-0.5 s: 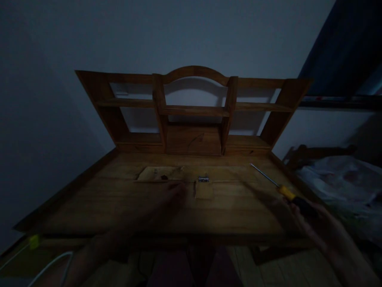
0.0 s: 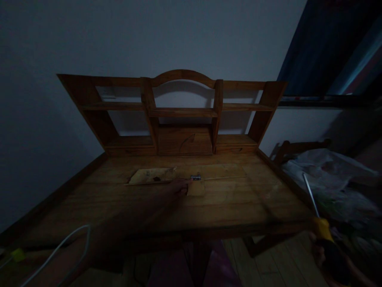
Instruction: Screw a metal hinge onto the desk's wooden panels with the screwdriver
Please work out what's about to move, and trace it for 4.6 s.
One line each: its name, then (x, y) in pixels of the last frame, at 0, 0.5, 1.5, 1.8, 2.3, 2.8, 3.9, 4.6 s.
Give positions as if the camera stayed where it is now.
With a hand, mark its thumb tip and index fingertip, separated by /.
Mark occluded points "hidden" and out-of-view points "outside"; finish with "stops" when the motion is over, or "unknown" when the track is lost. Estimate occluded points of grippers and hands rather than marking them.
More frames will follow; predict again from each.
yellow and black screwdriver: (322, 228) (318, 243) (216, 217) (216, 215) (217, 214) (217, 213) (218, 213) (258, 199)
wooden plank with hinged block: (188, 173) (188, 173) (188, 172) (188, 173) (188, 173) (188, 172) (188, 172) (216, 156)
left hand: (192, 180)/(190, 186) (186, 178)/(183, 185) (176, 183)/(177, 164) (177, 182)/(177, 163) (178, 181)/(180, 164) (181, 182)/(181, 164) (180, 182)/(181, 164) (207, 168)/(204, 145)
right hand: (326, 246)/(319, 237) (312, 258)/(301, 239) (210, 225)/(211, 224) (210, 223)/(211, 224) (211, 222)/(212, 224) (211, 223)/(212, 224) (211, 222)/(216, 226) unknown

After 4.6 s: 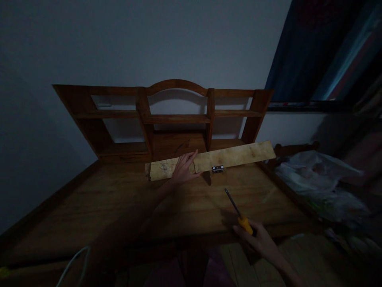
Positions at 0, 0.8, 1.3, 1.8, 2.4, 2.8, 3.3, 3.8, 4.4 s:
yellow and black screwdriver: (250, 202) (286, 186) (278, 183) (277, 183) (276, 182) (277, 183) (280, 185) stops
wooden plank with hinged block: (209, 161) (249, 164) (244, 165) stops
left hand: (201, 173)/(197, 150) (241, 174)/(243, 155) (238, 173)/(240, 158) (237, 172)/(236, 158) (235, 163)/(232, 152) (243, 167)/(249, 164) (239, 173)/(250, 166) unknown

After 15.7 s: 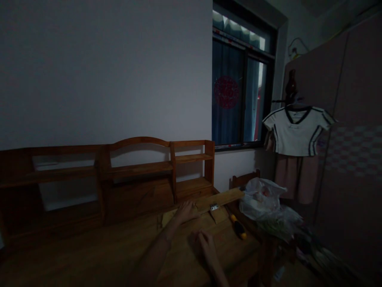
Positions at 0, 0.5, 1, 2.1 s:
wooden plank with hinged block: (206, 203) (204, 205) (191, 211) (127, 256)
left hand: (199, 217)/(195, 203) (204, 214)/(199, 201) (189, 221)/(183, 203) (111, 269)/(114, 237)

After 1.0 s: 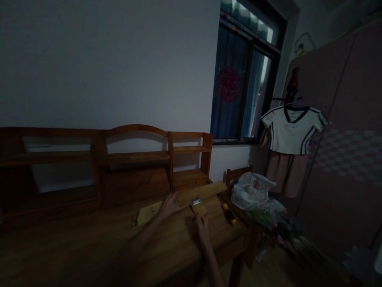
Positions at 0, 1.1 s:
wooden plank with hinged block: (186, 199) (124, 237)
left hand: (184, 208)/(179, 192) (110, 247)/(111, 220)

